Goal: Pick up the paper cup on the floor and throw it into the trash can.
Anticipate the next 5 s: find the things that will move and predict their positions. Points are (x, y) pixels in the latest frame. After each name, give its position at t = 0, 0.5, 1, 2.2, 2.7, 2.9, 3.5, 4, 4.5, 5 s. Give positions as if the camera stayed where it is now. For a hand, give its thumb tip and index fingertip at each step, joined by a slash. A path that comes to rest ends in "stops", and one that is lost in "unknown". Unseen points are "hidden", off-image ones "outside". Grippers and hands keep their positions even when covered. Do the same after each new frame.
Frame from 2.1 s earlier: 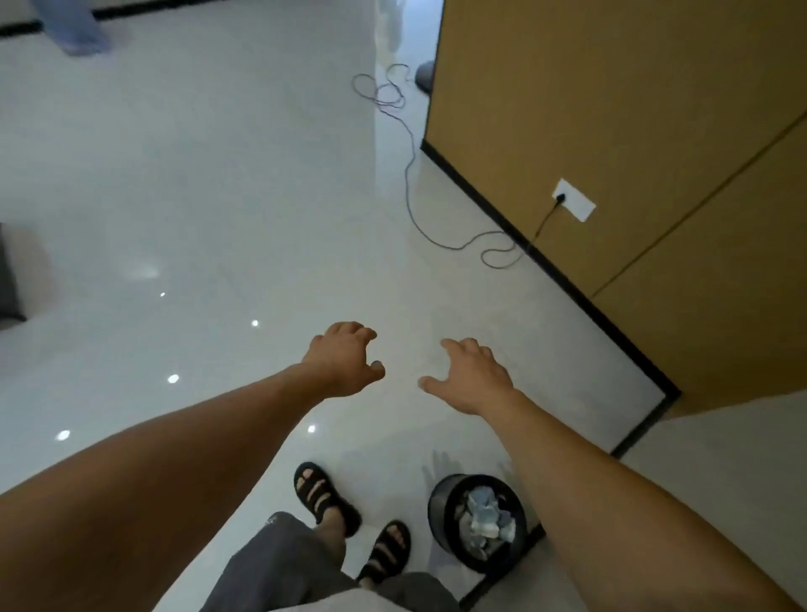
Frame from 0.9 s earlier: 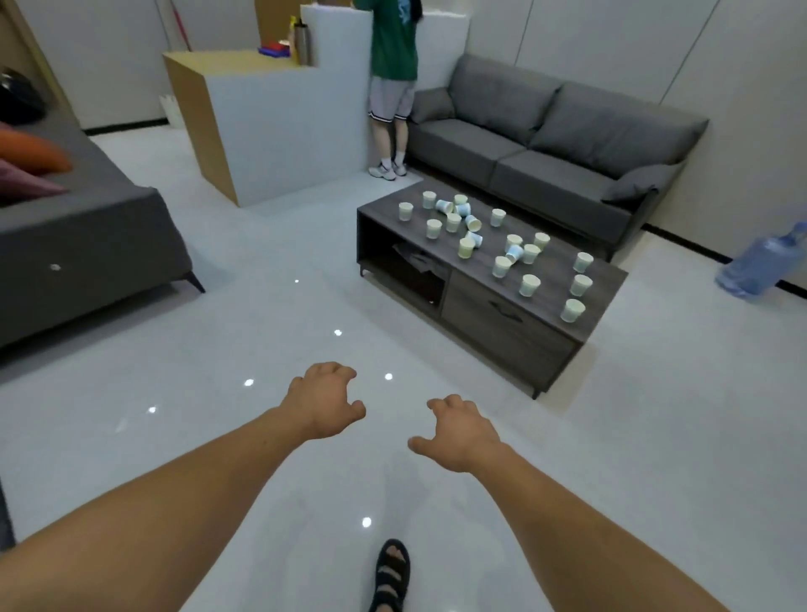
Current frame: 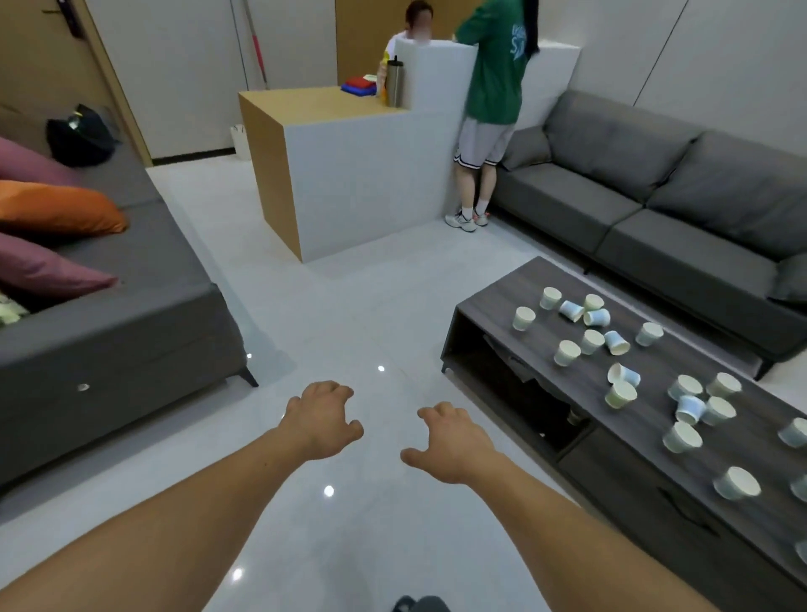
crumpled white and blue paper cup: hidden hidden hidden (556, 296) (556, 296) (556, 296) (556, 296) (559, 297) (576, 289) (586, 282)
left hand: (359, 420)/(349, 386) (358, 259)/(350, 247) (389, 186)/(388, 179) (523, 148)/(530, 148) (580, 163)/(588, 166) (600, 169)/(608, 174) (611, 234)/(616, 241) (570, 289)/(574, 296) (578, 286)/(579, 294) (586, 281)/(589, 288)
right hand: (403, 451)/(422, 407) (392, 275)/(404, 262) (407, 200)/(423, 196) (531, 161)/(546, 167) (583, 179)/(597, 188) (600, 184)/(612, 194) (598, 240)/(605, 253) (557, 291)/(561, 303) (573, 287)/(576, 291) (580, 278)/(585, 288)

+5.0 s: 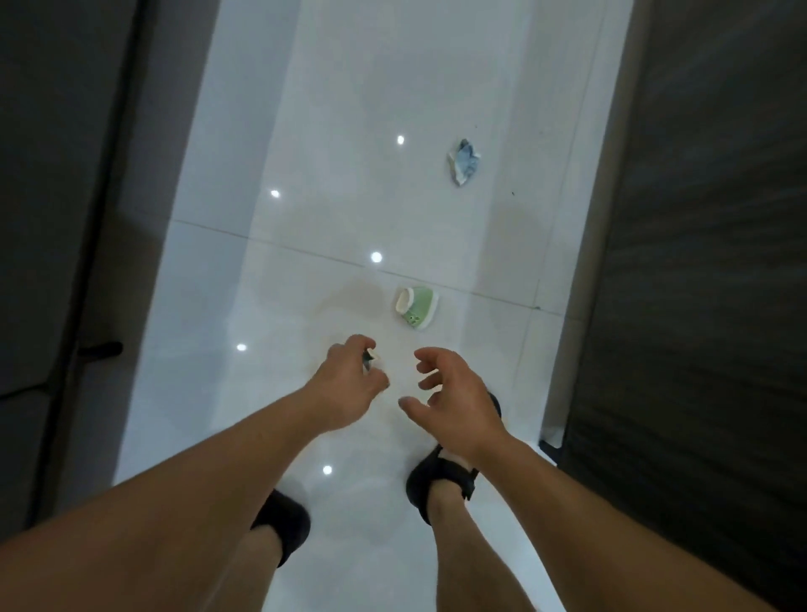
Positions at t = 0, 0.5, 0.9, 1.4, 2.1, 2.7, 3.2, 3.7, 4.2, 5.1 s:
crumpled white and blue paper cup: (369, 361) (348, 307) (343, 292) hidden hidden hidden hidden hidden hidden hidden
crushed green paper cup: (416, 305) (408, 306) (415, 307) outside hidden hidden hidden hidden hidden hidden
left hand: (383, 367)/(375, 338) (351, 315)/(345, 291) (346, 298)/(348, 271) unknown
right hand: (396, 398)/(414, 352) (398, 323)/(417, 272) (413, 319)/(425, 274) outside unknown

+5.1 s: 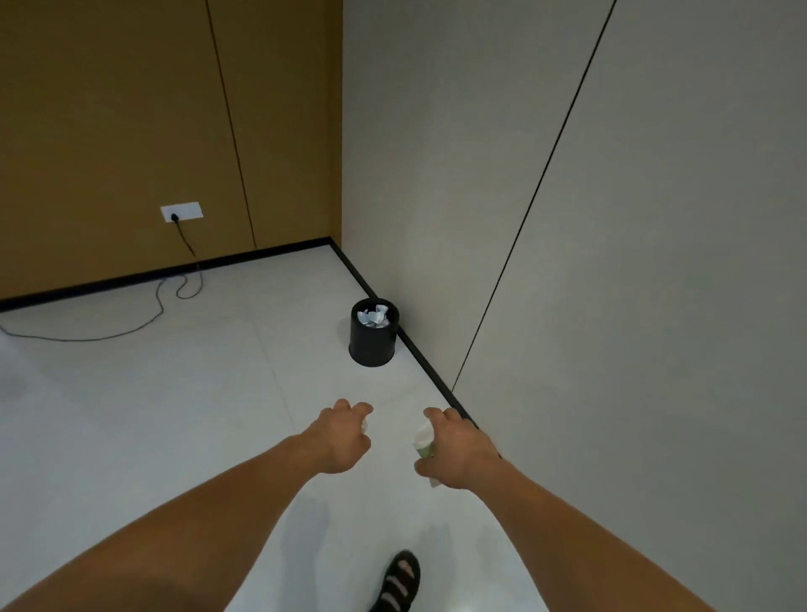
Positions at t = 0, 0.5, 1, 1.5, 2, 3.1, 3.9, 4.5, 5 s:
crumpled white and blue paper cup: (364, 425) (371, 287) (376, 244) (372, 283) (367, 302) hidden hidden hidden hidden
crushed green paper cup: (426, 444) (405, 283) (395, 246) (383, 282) (381, 302) hidden hidden hidden hidden
left hand: (362, 434)/(368, 404) (374, 290)/(370, 278) (380, 245)/(375, 241) (375, 281)/(368, 279) (368, 300)/(361, 301) (288, 270)/(257, 277) outside unknown
right hand: (417, 464)/(426, 409) (400, 294)/(403, 269) (391, 252)/(395, 239) (381, 286)/(382, 276) (379, 307)/(381, 298) (305, 258)/(274, 250) outside unknown

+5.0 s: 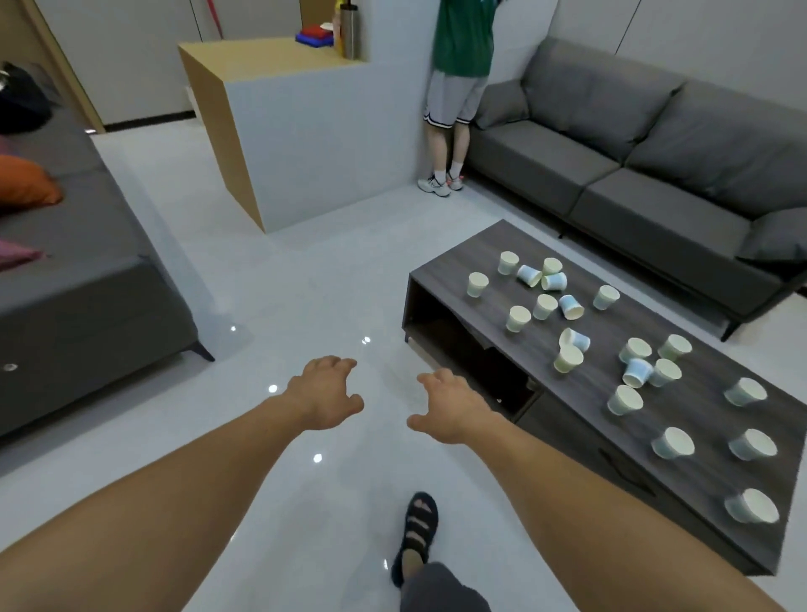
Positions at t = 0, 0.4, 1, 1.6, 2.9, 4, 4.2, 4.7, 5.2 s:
crumpled blue paper cup: hidden hidden hidden (587, 320) (587, 320) (591, 324) (578, 333) (637, 304) (655, 283)
left hand: (360, 395)/(351, 356) (347, 243)/(338, 225) (361, 144)/(361, 135) (440, 110)/(443, 107) (639, 147)/(653, 153) (629, 307)/(634, 318) (617, 316)/(620, 326) (655, 286)/(654, 297) (665, 262)/(673, 272)
right hand: (410, 418)/(422, 373) (387, 258)/(393, 237) (393, 168)/(404, 161) (459, 129)/(471, 127) (627, 165)/(642, 177) (606, 310)/(607, 325) (590, 320)/(592, 330) (649, 286)/(657, 300) (657, 260)/(652, 274)

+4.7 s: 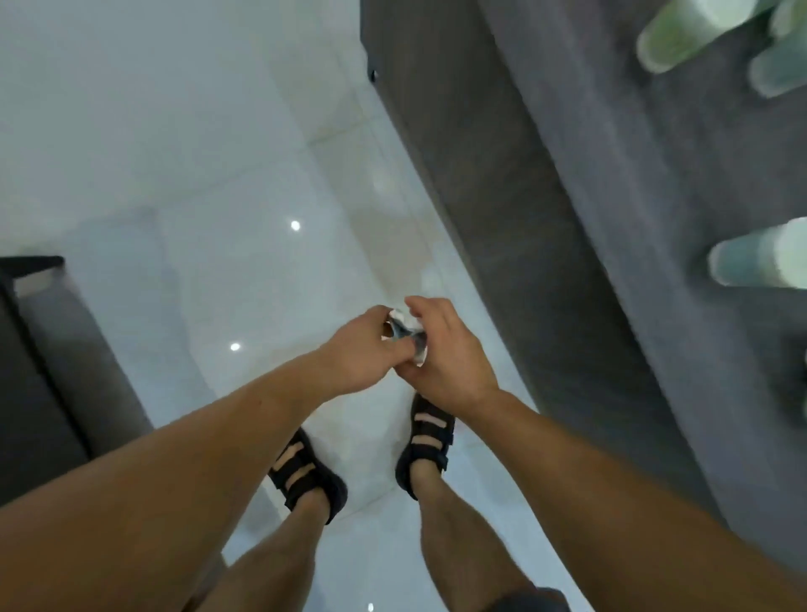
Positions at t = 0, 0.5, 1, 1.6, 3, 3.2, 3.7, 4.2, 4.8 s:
crumpled blue paper cup: (406, 333) (560, 290) (640, 249) outside outside outside outside outside outside
intact light blue paper cup: (760, 256) (760, 256) (737, 256) outside outside outside outside outside outside
left hand: (418, 339)/(405, 316) (658, 315)/(622, 258) (724, 266)/(730, 225) outside outside outside outside outside outside
right hand: (396, 359)/(406, 302) (688, 339)/(763, 254) (731, 270)/(755, 222) outside unknown

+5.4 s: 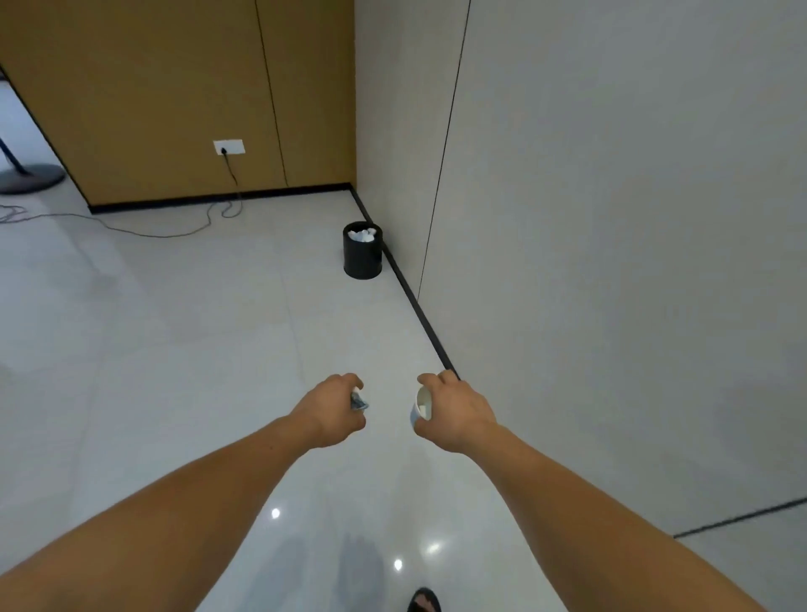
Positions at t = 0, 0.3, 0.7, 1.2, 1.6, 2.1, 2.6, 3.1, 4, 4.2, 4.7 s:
crumpled blue paper cup: (358, 401) (355, 296) (346, 210) (351, 166) (352, 167) (363, 223) hidden hidden hidden hidden hidden
intact light blue paper cup: (421, 405) (402, 294) (385, 210) (376, 164) (369, 165) (370, 216) (365, 221) (365, 221) hidden hidden hidden
left hand: (360, 412)/(359, 384) (358, 303)/(353, 286) (349, 215)/(346, 205) (353, 167)/(349, 166) (355, 168)/(352, 166) (362, 222)/(360, 221) (359, 233)/(357, 229) (349, 200)/(342, 196) (271, 195)/(252, 205) (265, 233)/(246, 249) (233, 323)/(219, 352)
right hand: (416, 417)/(420, 374) (399, 303)/(398, 276) (381, 216)/(384, 199) (374, 168)/(375, 160) (366, 167)/(369, 161) (367, 217)/(371, 212) (366, 232)/(369, 223) (356, 203)/(361, 196) (283, 183)/(261, 182) (265, 214)/(236, 217) (217, 300)/(176, 317)

